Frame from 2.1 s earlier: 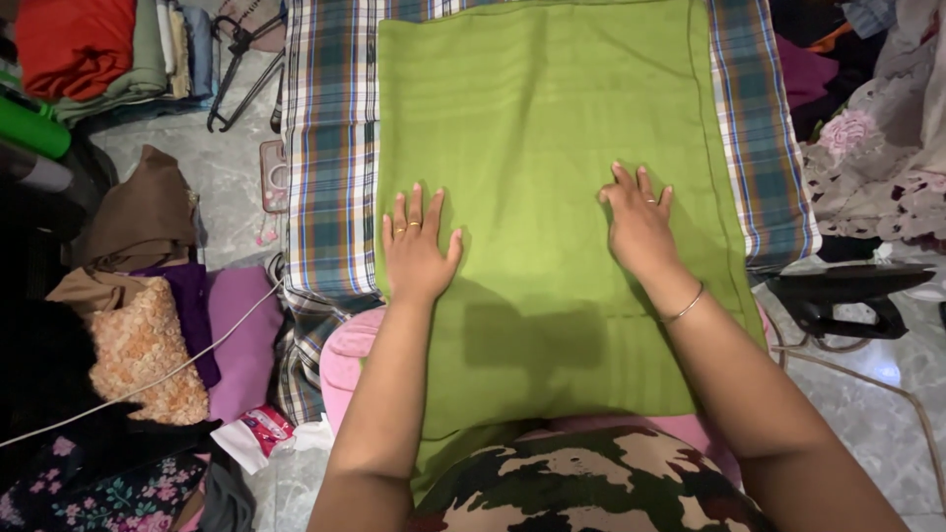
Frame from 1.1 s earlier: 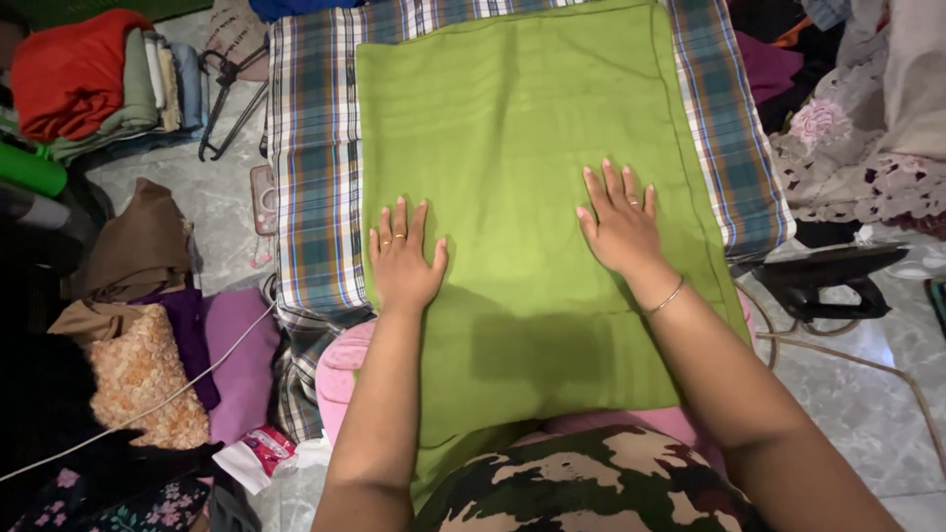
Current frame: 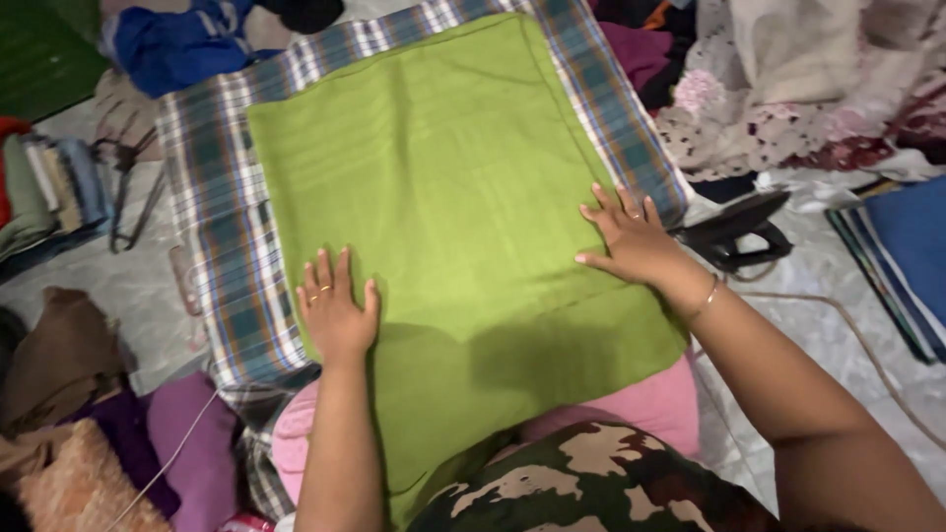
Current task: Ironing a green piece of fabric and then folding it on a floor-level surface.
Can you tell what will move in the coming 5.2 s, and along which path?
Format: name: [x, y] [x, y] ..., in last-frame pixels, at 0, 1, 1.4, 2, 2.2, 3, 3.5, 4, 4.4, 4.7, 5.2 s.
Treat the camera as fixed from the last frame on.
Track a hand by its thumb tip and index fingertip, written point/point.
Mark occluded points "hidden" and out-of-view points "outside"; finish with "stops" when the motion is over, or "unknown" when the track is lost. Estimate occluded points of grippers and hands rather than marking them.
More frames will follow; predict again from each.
green fabric: [455, 244] [455, 244] [455, 244] [445, 206] [437, 197] [443, 193] [445, 198] [446, 205] [456, 243] stops
left hand: [372, 284]/[346, 252] [337, 255]/[322, 251] [292, 191]/[270, 193] [283, 125]/[276, 103] [289, 121]/[291, 105] [260, 82]/[237, 82] [267, 99]/[244, 102] [274, 110]/[246, 95] [299, 212]/[266, 200] [293, 295]/[270, 278] [286, 308]/[265, 296]
right hand: [579, 258]/[586, 211] [759, 247]/[785, 236] [698, 148]/[710, 119] [538, 41]/[548, 32] [533, 26]/[534, 20] [530, 34]/[541, 32] [523, 9]/[537, 8] [529, 5]/outside [508, 155]/[503, 112] [626, 193]/[648, 141] [743, 251]/[772, 240]

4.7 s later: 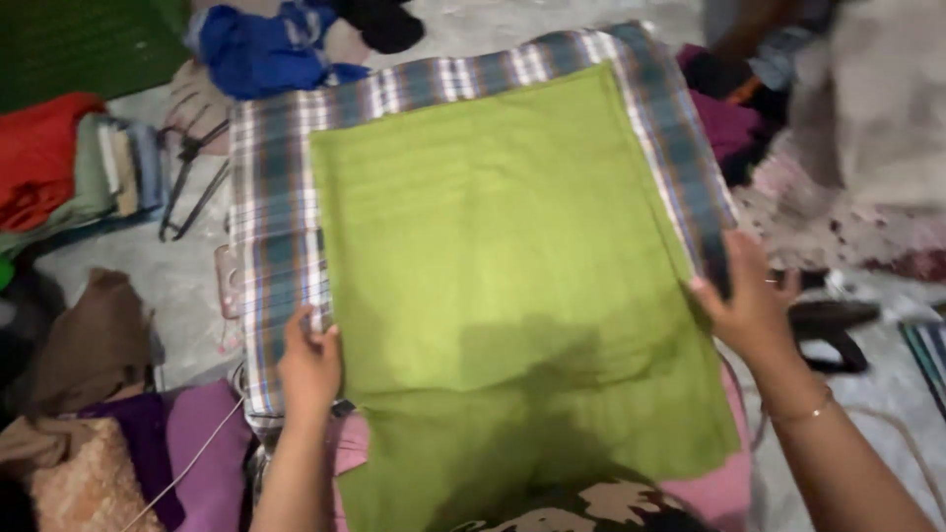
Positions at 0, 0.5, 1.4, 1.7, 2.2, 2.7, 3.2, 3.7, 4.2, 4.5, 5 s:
black clothes iron: [828, 331] [790, 332] [669, 258] [657, 241] [611, 125] [622, 190] [633, 237] [576, 122] [590, 196] [611, 274] [577, 205]
left hand: [330, 332]/[309, 310] [320, 342]/[301, 327] [342, 339]/[326, 334] [349, 326]/[330, 317] [335, 332]/[321, 331] [332, 326]/[323, 322] [341, 316]/[331, 307] [334, 327]/[325, 321] [329, 326]/[319, 321] [337, 319]/[328, 317] [339, 325]/[330, 320]
right hand: [695, 284]/[728, 234] [804, 354]/[837, 348] [656, 206]/[690, 205] [639, 192]/[673, 196] [593, 71]/[633, 39] [604, 142]/[635, 125] [614, 195]/[642, 168] [556, 71]/[583, 55] [567, 148]/[594, 133] [587, 237]/[612, 217] [557, 163]/[581, 143]

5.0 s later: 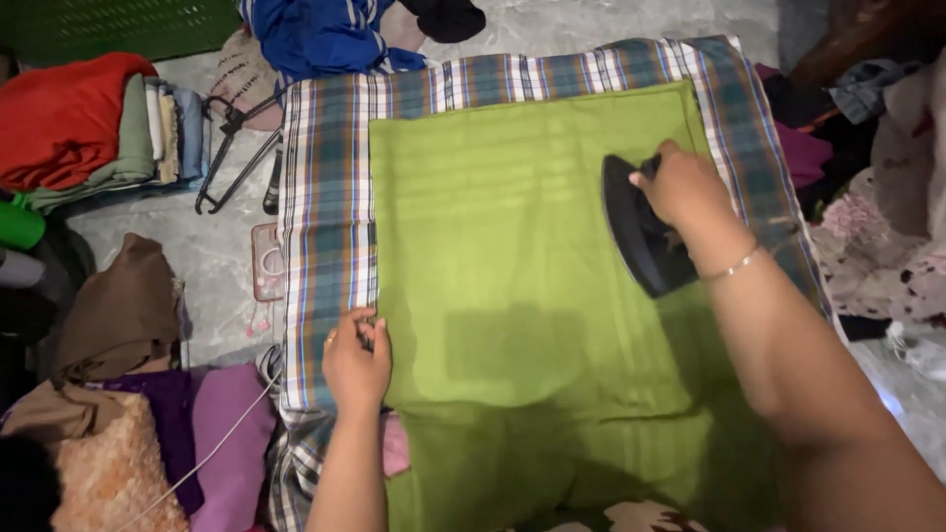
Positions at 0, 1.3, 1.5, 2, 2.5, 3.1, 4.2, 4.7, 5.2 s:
black clothes iron: [647, 226] [627, 323] [620, 291] [588, 161] [579, 200] [584, 335] [551, 169] [566, 315] [553, 287]
right hand: [636, 180]/[663, 161] [611, 287]/[634, 260] [604, 252]/[627, 229] [570, 112]/[597, 96] [560, 154]/[585, 136] [564, 304]/[585, 279] [522, 138]/[556, 112] [537, 282]/[561, 258] [526, 253]/[555, 227]

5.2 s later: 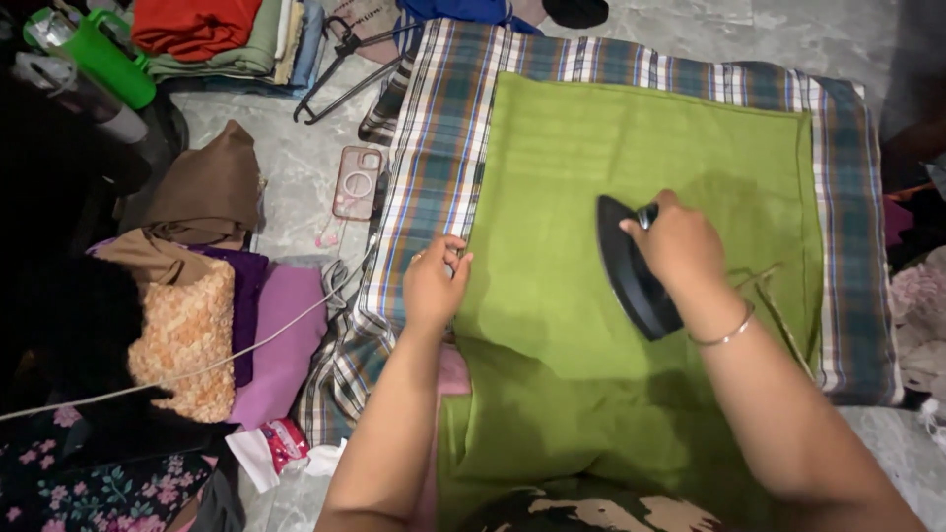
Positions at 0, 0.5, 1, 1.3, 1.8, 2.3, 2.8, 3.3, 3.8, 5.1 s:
black clothes iron: [641, 267] [642, 147] [626, 197] [613, 295] [606, 268] [610, 142] [604, 173] [584, 305] [569, 221] [550, 296]
left hand: [468, 259]/[461, 251] [472, 270]/[466, 264] [468, 263]/[462, 259] [468, 259]/[461, 255] [468, 256]/[463, 252] [473, 266]/[467, 259] [472, 260]/[459, 250] [461, 255]/[449, 236] [543, 277]/[503, 226] [535, 309]/[461, 241]
right hand: [627, 229]/[659, 213] [631, 100]/[669, 86] [610, 153]/[643, 141] [591, 261]/[617, 241] [584, 234]/[614, 210] [599, 102]/[635, 78] [585, 140]/[618, 116] [562, 285]/[584, 251] [551, 189]/[579, 157] [526, 276]/[549, 243]

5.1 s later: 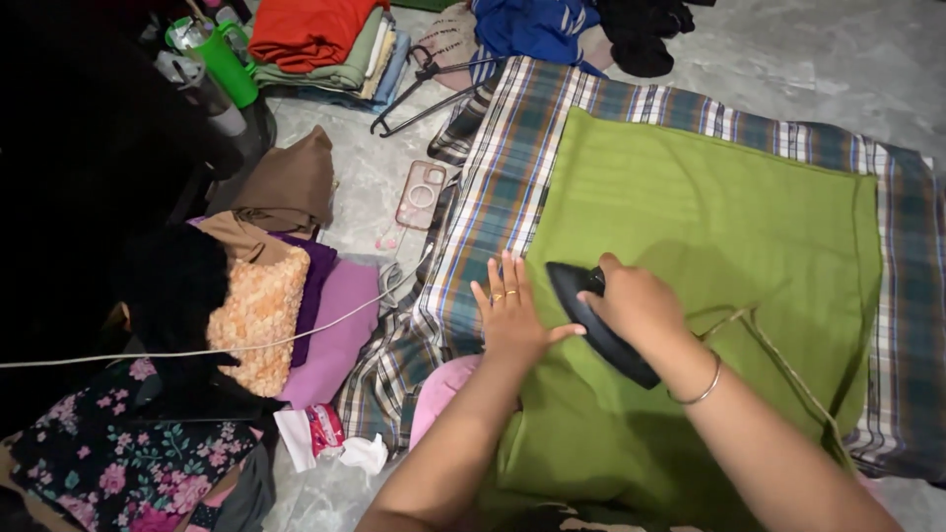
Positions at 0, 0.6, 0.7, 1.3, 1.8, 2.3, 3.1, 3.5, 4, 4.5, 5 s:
black clothes iron: [603, 322] [595, 220] [595, 201] [602, 185] [587, 316] [581, 294] [602, 161] [596, 269] [585, 346] [592, 261] [606, 170]
left hand: [584, 334]/[520, 261] [579, 351]/[520, 263] [579, 354]/[521, 263] [573, 347]/[515, 262] [543, 341]/[473, 267] [540, 344]/[472, 264] [540, 342]/[472, 266] [536, 350]/[474, 265] [528, 346]/[469, 264] [526, 347]/[472, 266] [532, 346]/[480, 262]
right hand: [582, 300]/[606, 272] [578, 190]/[608, 164] [578, 171]/[608, 146] [582, 153]/[616, 128] [566, 296]/[584, 266] [563, 273]/[584, 244] [586, 127]/[620, 105] [574, 244]/[598, 215] [566, 339]/[578, 303] [576, 232]/[602, 205] [589, 140]/[624, 112]

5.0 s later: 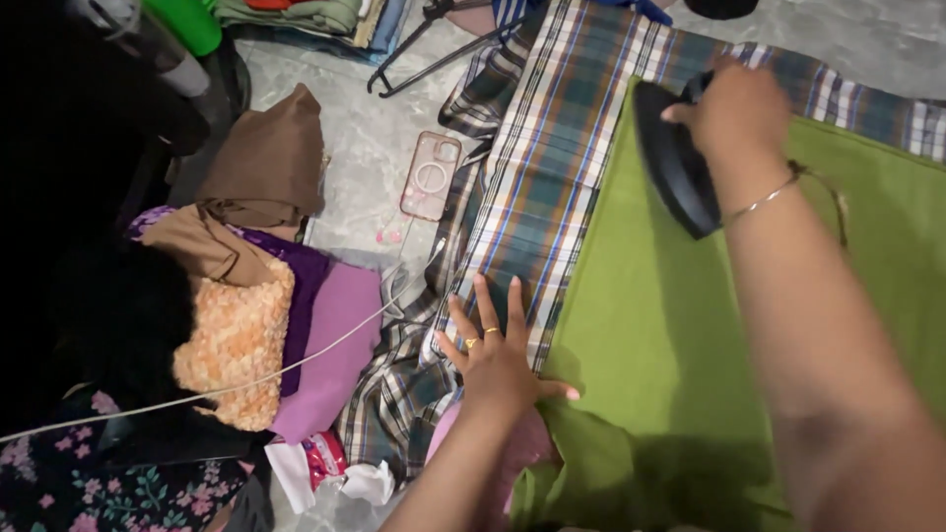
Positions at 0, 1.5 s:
black clothes iron: [680, 158] [664, 414]
left hand: [576, 397]/[512, 281] [557, 395]/[501, 283]
right hand: [663, 117]/[714, 78] [634, 399]/[661, 375]

